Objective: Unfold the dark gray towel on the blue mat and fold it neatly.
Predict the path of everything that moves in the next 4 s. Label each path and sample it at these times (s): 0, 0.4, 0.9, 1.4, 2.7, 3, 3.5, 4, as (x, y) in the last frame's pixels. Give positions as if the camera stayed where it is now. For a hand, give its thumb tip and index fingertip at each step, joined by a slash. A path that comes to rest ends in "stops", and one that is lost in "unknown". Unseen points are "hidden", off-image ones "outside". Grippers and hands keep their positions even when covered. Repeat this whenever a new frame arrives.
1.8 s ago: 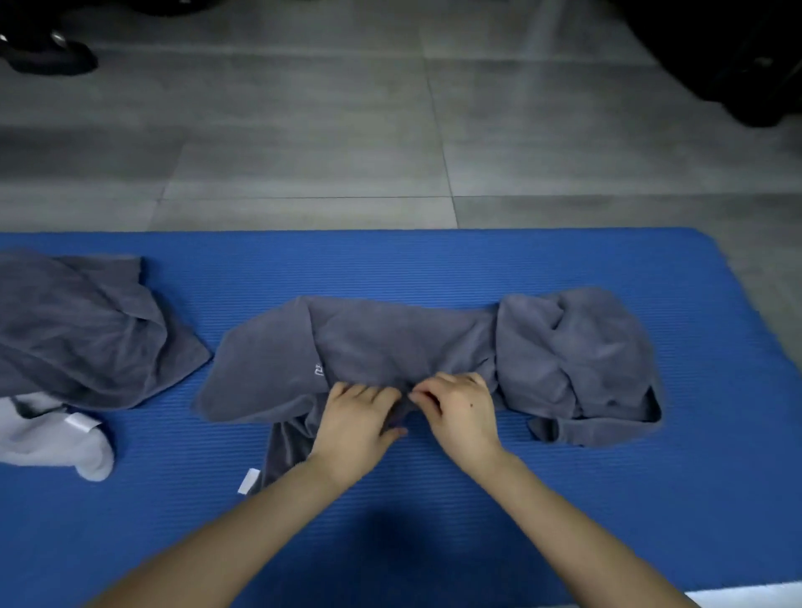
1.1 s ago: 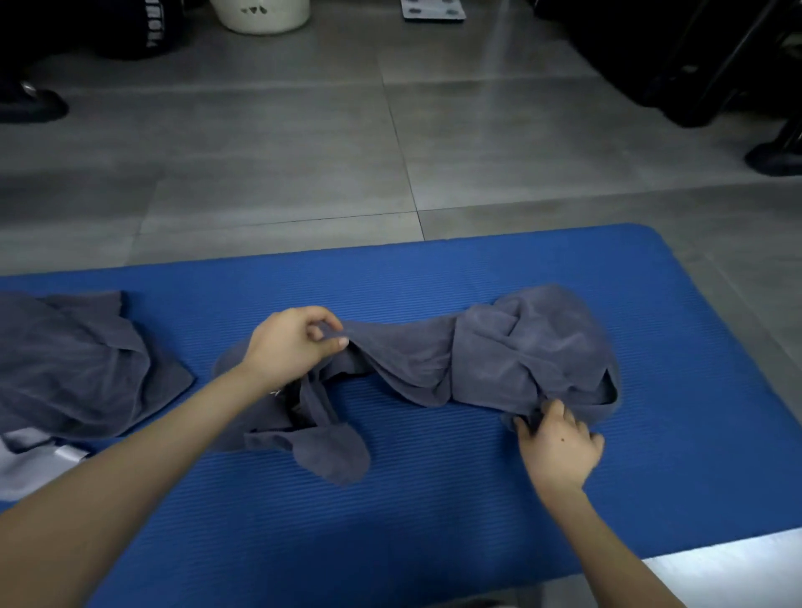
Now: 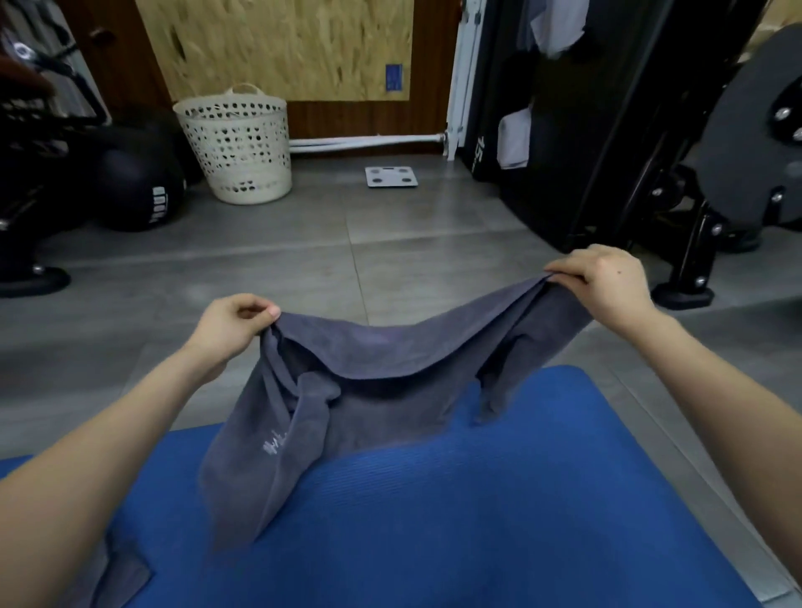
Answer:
dark gray towel with white logo: (382, 376) (434, 470) (440, 519) (409, 513) (428, 515) (432, 524) (450, 533) (443, 532)
left hand: (280, 309)/(281, 311) (353, 514)/(349, 518) (423, 585)/(425, 589) (460, 498)/(447, 471) (449, 511)/(448, 478) (386, 546)/(372, 543) outside outside
right hand: (549, 267)/(547, 268) (625, 519)/(617, 524) (616, 559)/(614, 572) (554, 439)/(563, 436) (669, 582)/(674, 573) (567, 566)/(575, 563) outside outside

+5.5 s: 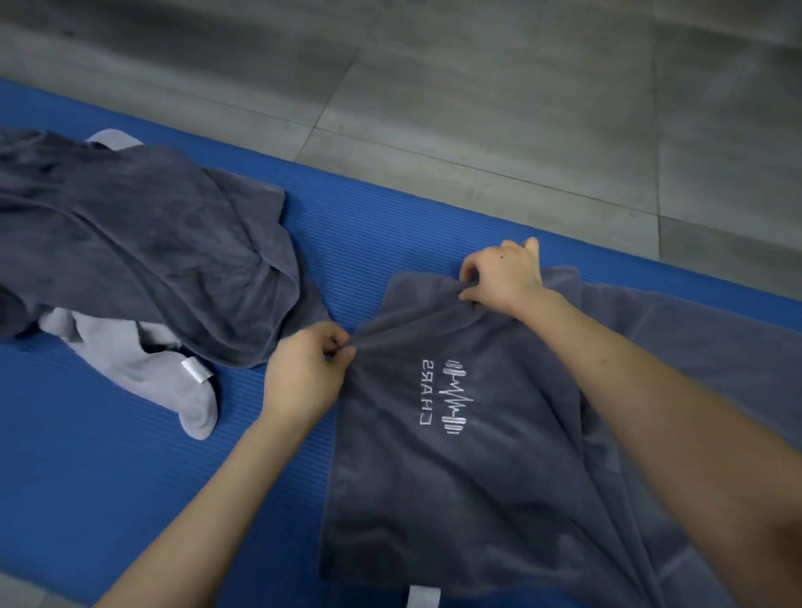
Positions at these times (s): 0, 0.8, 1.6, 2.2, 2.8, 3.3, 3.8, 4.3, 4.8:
dark gray towel with white logo: (589, 445) (606, 451) (609, 451) (703, 484) (680, 451) (663, 437) (649, 456) (649, 456) (658, 484)
left hand: (350, 344)/(348, 346) (401, 510)/(403, 476) (781, 575)/(759, 532) outside outside outside outside (670, 491)/(652, 449) (300, 402)/(300, 392)
right hand: (458, 285)/(464, 274) (637, 571)/(637, 542) outside outside outside outside outside (738, 515)/(711, 487) (500, 367)/(494, 326)

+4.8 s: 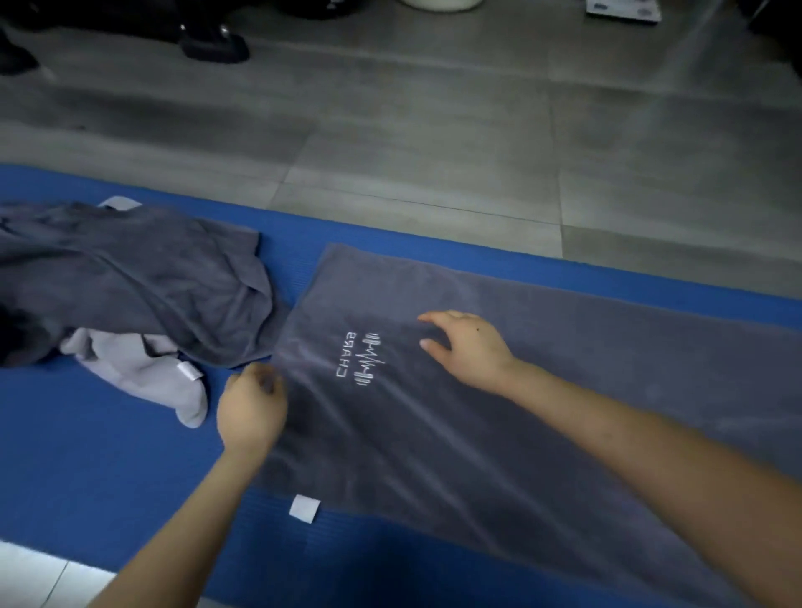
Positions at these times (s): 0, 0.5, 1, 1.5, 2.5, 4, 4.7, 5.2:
dark gray towel with white logo: (576, 432) (488, 425) (476, 420) (478, 418) (733, 477) (761, 480) (734, 450) (744, 450)
left hand: (272, 382)/(273, 378) (278, 393)/(260, 384) (273, 385)/(269, 390) (271, 382)/(266, 383) outside outside (762, 484)/(722, 468) outside/(665, 575)
right hand: (421, 336)/(417, 310) (344, 265)/(350, 237) (332, 263)/(325, 251) (377, 242)/(373, 244) outside outside outside outside

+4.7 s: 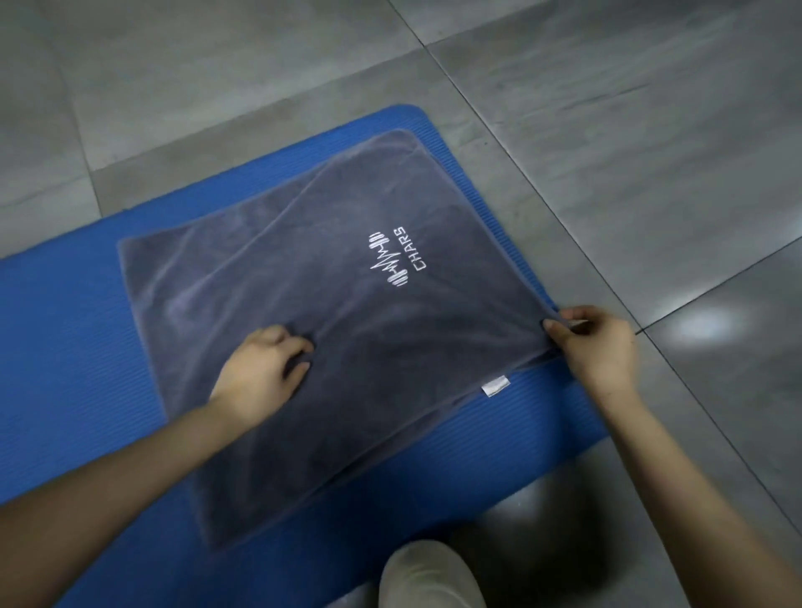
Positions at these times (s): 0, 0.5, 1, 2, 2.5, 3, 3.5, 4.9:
dark gray towel with white logo: (332, 320) (325, 323) (325, 348) (337, 358) (339, 348) (321, 341) (322, 345) (276, 369)
left hand: (307, 361)/(303, 355) (259, 535)/(255, 508) (176, 553)/(225, 529) (156, 247)/(135, 254) (141, 238)/(121, 241) (361, 413)/(357, 365) (339, 420)/(342, 402) (203, 458)/(186, 456)
right hand: (546, 318)/(551, 318) (512, 381)/(514, 360) (536, 414)/(516, 412) (387, 211)/(396, 187) (389, 214)/(397, 183) (465, 329)/(470, 296) (521, 370)/(540, 367) (172, 290)/(192, 263)

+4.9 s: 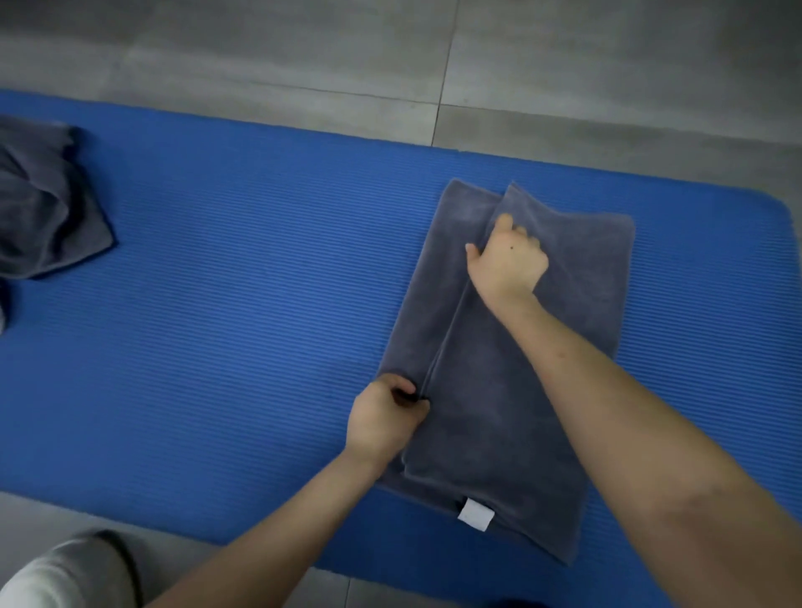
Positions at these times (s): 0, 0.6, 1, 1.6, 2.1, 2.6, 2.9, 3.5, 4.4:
dark gray towel with white logo: (508, 364) (509, 363) (485, 360) (393, 323) (450, 364) (482, 383) (482, 356) (482, 350) (516, 302)
left hand: (430, 400)/(421, 389) (445, 411)/(442, 389) (370, 414)/(366, 398) (237, 282)/(249, 257) (339, 472)/(370, 418) (337, 349)/(343, 344) (383, 265)/(385, 261) (481, 408)/(485, 361) (556, 262)/(531, 261)
right hand: (472, 243)/(500, 231) (497, 247)/(513, 216) (425, 243)/(442, 228) (536, 348)/(511, 323) (589, 451)/(575, 433) (629, 423)/(628, 420) (621, 346)/(625, 350) (503, 410)/(506, 365) (559, 312)/(519, 324)

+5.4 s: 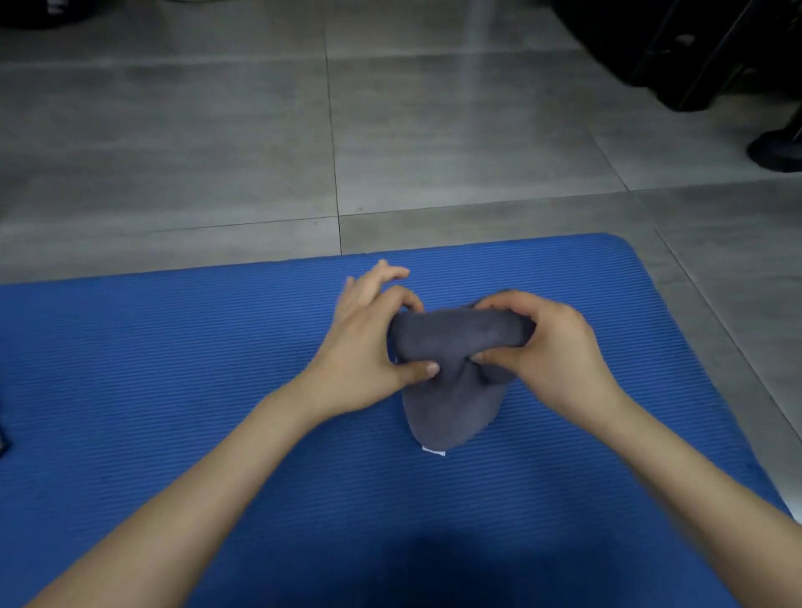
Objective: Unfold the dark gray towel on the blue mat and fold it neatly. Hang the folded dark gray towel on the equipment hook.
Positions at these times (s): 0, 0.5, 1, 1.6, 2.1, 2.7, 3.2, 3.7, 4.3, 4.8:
dark gray towel with white logo: (457, 364) (420, 332) hidden hidden outside outside outside outside outside outside
left hand: (438, 371)/(425, 321) (453, 229)/(401, 209) unknown
right hand: (466, 353)/(468, 313) (446, 260)/(476, 248) unknown

